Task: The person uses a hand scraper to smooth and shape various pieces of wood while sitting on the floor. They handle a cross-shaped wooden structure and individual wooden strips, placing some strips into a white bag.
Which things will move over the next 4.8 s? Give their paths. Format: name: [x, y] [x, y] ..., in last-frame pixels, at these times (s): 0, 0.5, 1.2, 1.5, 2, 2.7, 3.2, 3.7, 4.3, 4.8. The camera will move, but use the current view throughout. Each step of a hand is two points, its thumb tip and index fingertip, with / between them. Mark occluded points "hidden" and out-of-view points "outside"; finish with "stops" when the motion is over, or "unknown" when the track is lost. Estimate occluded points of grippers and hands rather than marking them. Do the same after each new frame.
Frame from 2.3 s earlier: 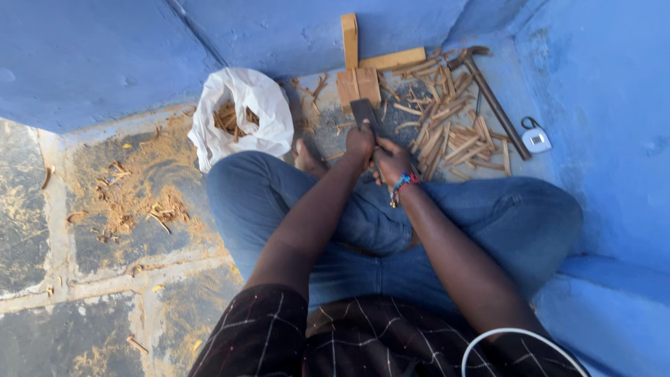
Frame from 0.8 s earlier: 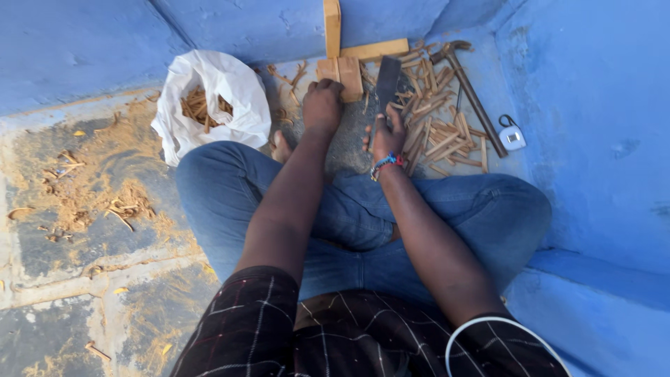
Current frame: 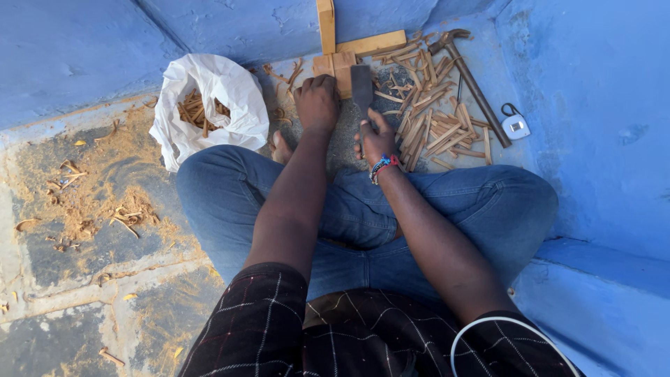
flat metal hand scraper: [363, 105] [357, 104] [347, 92] [352, 89] [370, 94] [350, 113] [344, 87] [386, 77] [381, 109] [355, 148]
thin wooden strip: [332, 66] [341, 64] [341, 64] [341, 64] [336, 68] [336, 66] [331, 67] [327, 68] [363, 71] [360, 74]
left hand: [334, 90]/[333, 82] [352, 101]/[357, 120] [347, 92]/[356, 111] [338, 83]/[349, 105] [338, 90]/[341, 84] [335, 87]/[338, 76] [331, 86]/[321, 61] [338, 91]/[344, 78] [355, 59]/[358, 55] [359, 56]/[369, 52]
right hand: [362, 122]/[367, 109] [359, 129]/[363, 113] [354, 119]/[348, 105] [354, 104]/[356, 89] [369, 113]/[374, 98] [356, 133]/[357, 120] [349, 101]/[348, 91] [384, 95]/[390, 82] [384, 126]/[386, 113] [365, 164]/[354, 145]

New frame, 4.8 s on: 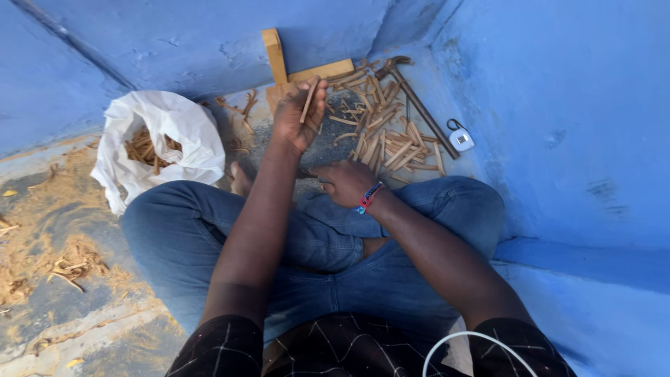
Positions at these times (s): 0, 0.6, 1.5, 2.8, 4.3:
flat metal hand scraper: [312, 174] [307, 171] [296, 175] [473, 97] [471, 107]
thin wooden strip: [309, 101] [312, 104] [148, 75] hidden hidden
white plastic bag of wood strips: [158, 147] [158, 147] [158, 147] [180, 153] [168, 139]
left hand: [305, 83]/[316, 78] [310, 82]/[321, 77] [150, 74]/[154, 60] [245, 167]/[235, 128] [398, 172]/[401, 154]
right hand: [324, 188]/[311, 171] [325, 185]/[312, 168] [318, 188]/[304, 171] [471, 122]/[478, 96] [458, 118]/[466, 110]

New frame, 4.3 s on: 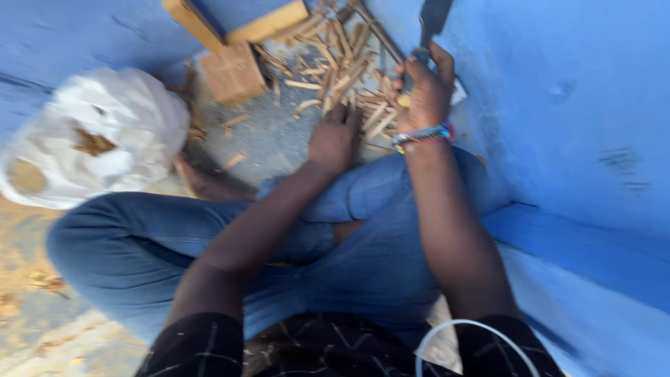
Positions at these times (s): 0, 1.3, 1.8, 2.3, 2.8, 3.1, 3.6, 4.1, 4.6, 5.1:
flat metal hand scraper: [427, 38] [343, 54] [263, 70] [251, 102] [244, 108] [250, 110] [242, 112] [252, 106] [240, 92] [236, 70]
thin wooden strip: hidden [151, 87] [142, 86] [171, 72] [170, 73] [166, 81] [169, 73] stops
left hand: [355, 133]/[357, 111] [139, 60]/[154, 64] [173, 88]/[171, 80] [202, 98]/[199, 87] [204, 96]/[199, 91] [191, 91]/[161, 71] [240, 110]/[259, 117] [256, 101]/[264, 112] [256, 94]/[264, 104] [267, 92]/[264, 97]
right hand: [409, 57]/[422, 41] [340, 86]/[348, 59] [262, 101]/[269, 77] [254, 131]/[260, 110] [250, 137]/[255, 110] [251, 136]/[257, 110] [251, 143]/[248, 127] [262, 137]/[254, 133] [252, 127]/[244, 122] [243, 110]/[238, 97]

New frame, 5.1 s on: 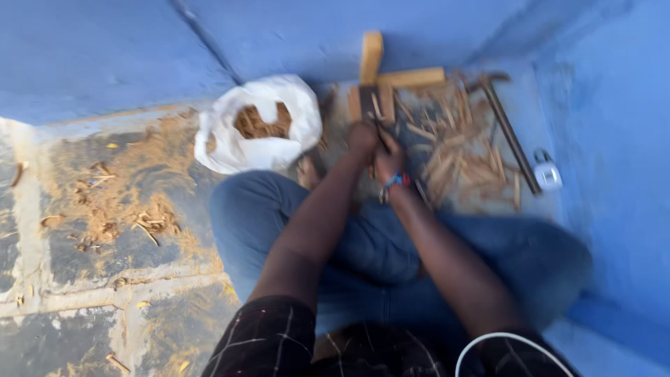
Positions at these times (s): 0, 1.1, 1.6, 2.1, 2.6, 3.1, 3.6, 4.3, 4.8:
flat metal hand scraper: [372, 113] [364, 137] [359, 116] [403, 123] [381, 132] [376, 136] [366, 140] [370, 116] [389, 125]
left hand: [380, 137]/[372, 140] [363, 143]/[375, 156] [361, 118]/[361, 133] [356, 121]/[359, 112] [353, 122]/[356, 117] [362, 130]/[350, 127] [364, 141]/[368, 148] [350, 115]/[357, 131] [351, 127]/[358, 115]
right hand: [376, 144]/[373, 132] [374, 167]/[371, 151] [367, 143]/[363, 134] [397, 143]/[396, 134] [379, 151]/[380, 142] [377, 158]/[381, 141] [373, 164]/[370, 150] [373, 135]/[375, 121] [389, 144]/[394, 129]

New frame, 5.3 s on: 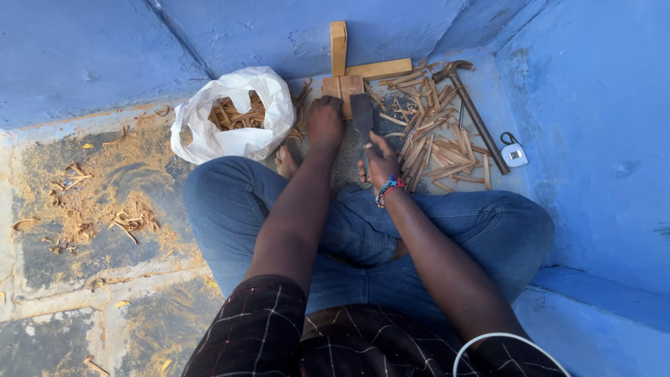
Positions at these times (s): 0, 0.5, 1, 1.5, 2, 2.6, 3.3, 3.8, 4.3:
flat metal hand scraper: [364, 131] [361, 127] [350, 124] [359, 109] [376, 116] [362, 126] [351, 111] [346, 110] [372, 98]
left hand: [336, 109]/[340, 102] [361, 126]/[367, 141] [350, 125]/[353, 139] [346, 118]/[342, 125] [335, 117]/[338, 107] [354, 122]/[348, 125] [352, 113]/[355, 125] [347, 106]/[347, 121] [338, 103]/[330, 110]
right hand: [368, 145]/[369, 131] [369, 149]/[363, 137] [359, 145]/[353, 136] [365, 130]/[366, 117] [377, 133]/[381, 121] [366, 147]/[365, 134] [360, 136]/[353, 127] [355, 129]/[348, 122] [371, 117]/[375, 103]

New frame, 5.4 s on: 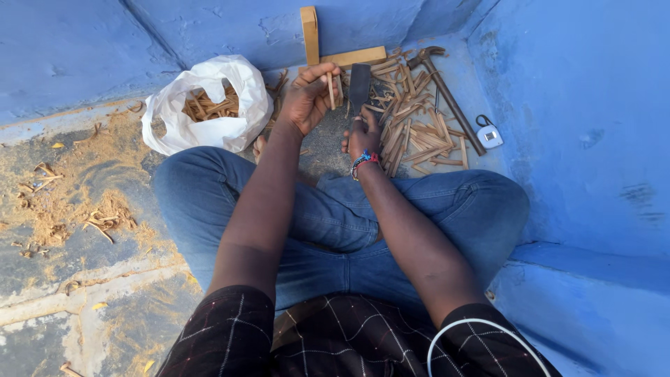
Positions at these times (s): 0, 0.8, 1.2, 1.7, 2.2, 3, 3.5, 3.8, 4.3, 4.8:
flat metal hand scraper: [357, 104] [349, 104] [346, 104] [338, 113] [328, 115] [348, 89] [326, 115] [322, 108] [351, 87] [359, 94]
thin wooden strip: [331, 90] [319, 93] [318, 81] [313, 68] [315, 70] [315, 78] [310, 66] [313, 71] [311, 77] [326, 79]
left hand: [326, 75]/[332, 64] [306, 81]/[315, 72] [320, 103]/[322, 92] [309, 95]/[316, 76] [312, 95]/[318, 77] [309, 92]/[310, 66] [308, 88]/[314, 72] [313, 89]/[317, 78] [297, 77]/[285, 53] [312, 91]/[312, 83]
right hand: [356, 116]/[361, 105] [350, 121]/[354, 108] [346, 119]/[350, 106] [342, 130]/[342, 117] [334, 132]/[332, 121] [347, 114]/[352, 101] [331, 137]/[331, 125] [323, 125]/[323, 117] [346, 109]/[352, 96] [355, 115]/[360, 106]

